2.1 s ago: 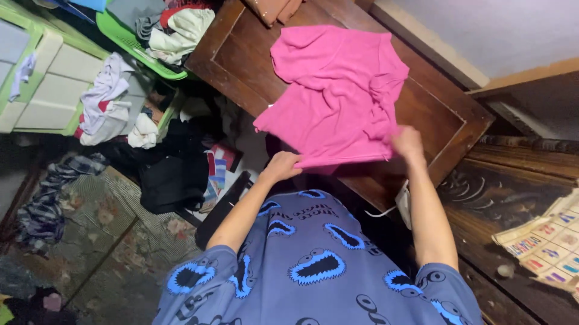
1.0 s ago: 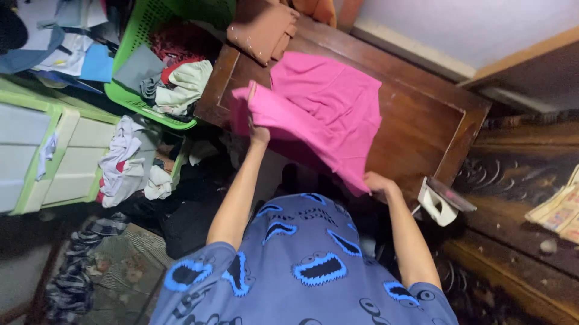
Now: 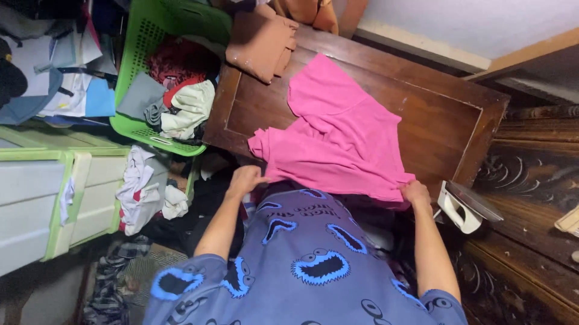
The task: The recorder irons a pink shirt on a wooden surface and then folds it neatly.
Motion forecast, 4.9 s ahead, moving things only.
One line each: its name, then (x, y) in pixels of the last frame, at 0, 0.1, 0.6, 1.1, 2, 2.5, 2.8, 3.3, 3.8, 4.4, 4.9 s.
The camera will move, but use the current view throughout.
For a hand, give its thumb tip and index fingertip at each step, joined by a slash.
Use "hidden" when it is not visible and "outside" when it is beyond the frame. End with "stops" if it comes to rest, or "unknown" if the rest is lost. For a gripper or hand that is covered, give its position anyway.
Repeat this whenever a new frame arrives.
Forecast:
pink shirt: (337, 137) (338, 133) (330, 127) (353, 132) (356, 152) (338, 162) (350, 158) (379, 131) (357, 124) (355, 127) (346, 132)
left hand: (270, 178)/(256, 177) (267, 161)/(256, 165) (270, 133)/(259, 132) (271, 126)/(266, 123) (288, 140)/(282, 137) (275, 112)/(266, 112) (276, 96)/(267, 96) (289, 44)/(279, 47) (303, 148)/(294, 119) (284, 154)/(272, 132) (278, 172)/(253, 165)
right hand: (396, 184)/(407, 184) (392, 174)/(406, 168) (361, 100)/(382, 86) (412, 110)/(416, 110) (385, 173)/(388, 179) (425, 177)/(423, 180) (442, 174)/(444, 170) (509, 130)/(519, 115) (379, 160)/(394, 149) (401, 180)/(396, 187) (378, 216)/(379, 211)

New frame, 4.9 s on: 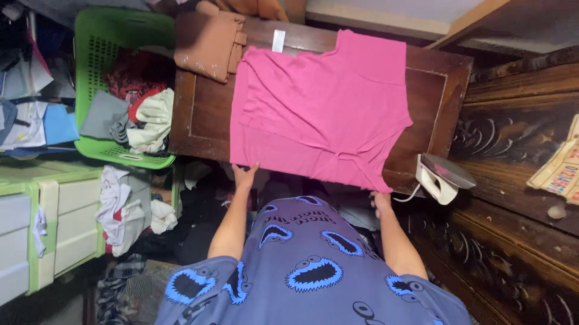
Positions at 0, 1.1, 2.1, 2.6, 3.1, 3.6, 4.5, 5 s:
pink shirt: (324, 110) (336, 128) (337, 124) (336, 127) (333, 122) (325, 118) (317, 119) (326, 111)
left hand: (260, 163)/(234, 160) (350, 197)/(341, 182) (302, 179)/(303, 172) (261, 171)/(260, 163) (241, 174)/(241, 170) (249, 153)/(244, 152) (243, 132)/(237, 130) (260, 127)/(253, 106)
right hand: (371, 192)/(372, 187) (405, 202)/(404, 197) (421, 183)/(416, 181) (416, 173)/(411, 173) (415, 167)/(412, 165) (382, 148)/(389, 139) (290, 120)/(288, 117) (345, 134)/(358, 117)

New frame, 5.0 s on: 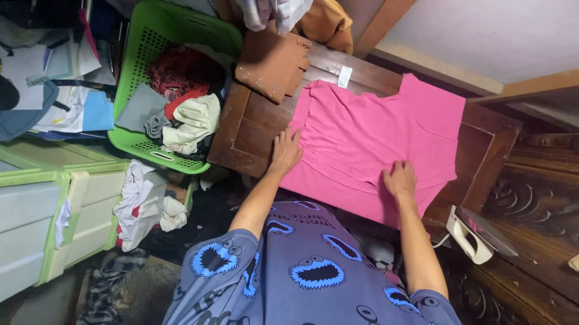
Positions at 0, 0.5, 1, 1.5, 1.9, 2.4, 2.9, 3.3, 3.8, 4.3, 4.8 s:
pink shirt: (371, 146) (375, 148) (374, 144) (373, 147) (372, 152) (355, 155) (355, 163) (352, 186) (349, 196) (349, 194) (349, 198)
left hand: (302, 150)/(299, 128) (325, 90)/(313, 85) (309, 72)/(305, 66) (331, 141)/(322, 104) (288, 161)/(282, 155) (259, 185)/(246, 182) (270, 201)/(264, 196) (271, 215)/(266, 216) (271, 233)/(268, 226) (265, 235)/(264, 232) (261, 241)/(260, 238)
right hand: (383, 171)/(399, 156) (390, 155)/(406, 133) (394, 151)/(406, 134) (414, 144)/(430, 134) (421, 217)/(412, 226) (382, 237)/(383, 236) (391, 244)/(394, 239) (391, 270)/(385, 266) (373, 283)/(370, 285) (372, 281)/(370, 282) (376, 288)/(380, 289)

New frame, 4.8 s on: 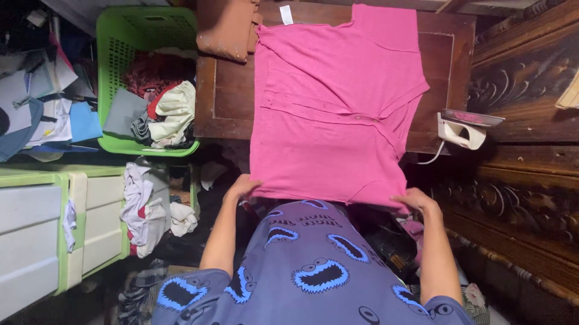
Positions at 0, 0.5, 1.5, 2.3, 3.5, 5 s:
pink shirt: (335, 110) (340, 102) (335, 117) (339, 81) (332, 39) (339, 55)
left hand: (262, 180)/(261, 181) (256, 158)/(261, 160) (245, 183)/(244, 188) (235, 108)/(239, 104) (278, 83)/(253, 63) (351, 29)/(349, 14)
right hand: (392, 193)/(397, 196) (409, 184)/(407, 189) (404, 217)/(399, 224) (450, 138)/(447, 130) (374, 65)/(390, 40) (404, 33)/(409, 27)

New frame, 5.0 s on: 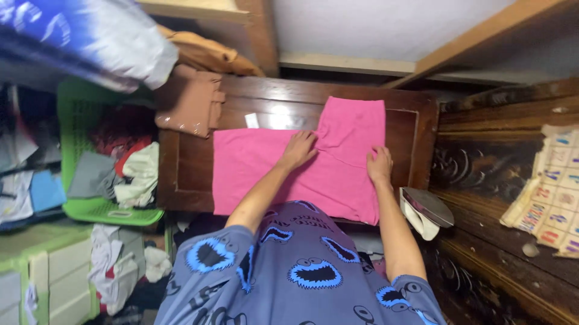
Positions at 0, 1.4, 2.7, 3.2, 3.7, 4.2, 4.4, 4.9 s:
pink shirt: (306, 170) (321, 163) (316, 173) (310, 183) (312, 177) (308, 180) (305, 184) (308, 192)
left hand: (317, 150)/(316, 135) (345, 109)/(351, 96) (276, 168)/(257, 142) (246, 216)/(231, 198) (228, 212)/(228, 222) (224, 217)/(226, 223) (214, 220)/(217, 224) (266, 211)/(254, 192)
right hand: (368, 153)/(373, 146) (381, 112)/(380, 111) (368, 186)/(378, 166) (364, 227)/(372, 218) (369, 231)/(376, 226) (377, 223)/(380, 222) (386, 229)/(385, 227) (357, 218)/(362, 206)

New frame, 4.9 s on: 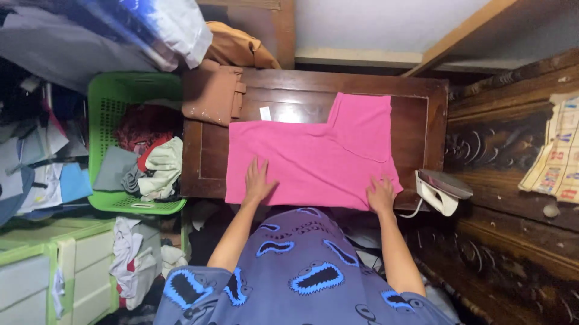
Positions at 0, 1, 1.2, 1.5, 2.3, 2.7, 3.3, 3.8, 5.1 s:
pink shirt: (317, 160) (322, 140) (320, 145) (322, 143) (322, 150) (306, 160) (307, 162) (303, 170) (301, 154)
left hand: (276, 178)/(264, 159) (337, 125)/(336, 109) (337, 121)/(333, 109) (348, 101)/(330, 93) (326, 147)/(331, 144) (266, 173)/(262, 168) (233, 189)/(235, 196) (223, 201)/(225, 204) (252, 177)/(239, 159)
right hand: (365, 187)/(370, 175) (376, 101)/(394, 97) (378, 97)/(389, 96) (384, 95)/(383, 91) (379, 167)/(379, 158) (377, 178)/(381, 174) (380, 203)/(373, 206) (386, 211)/(383, 212) (364, 165)/(381, 158)

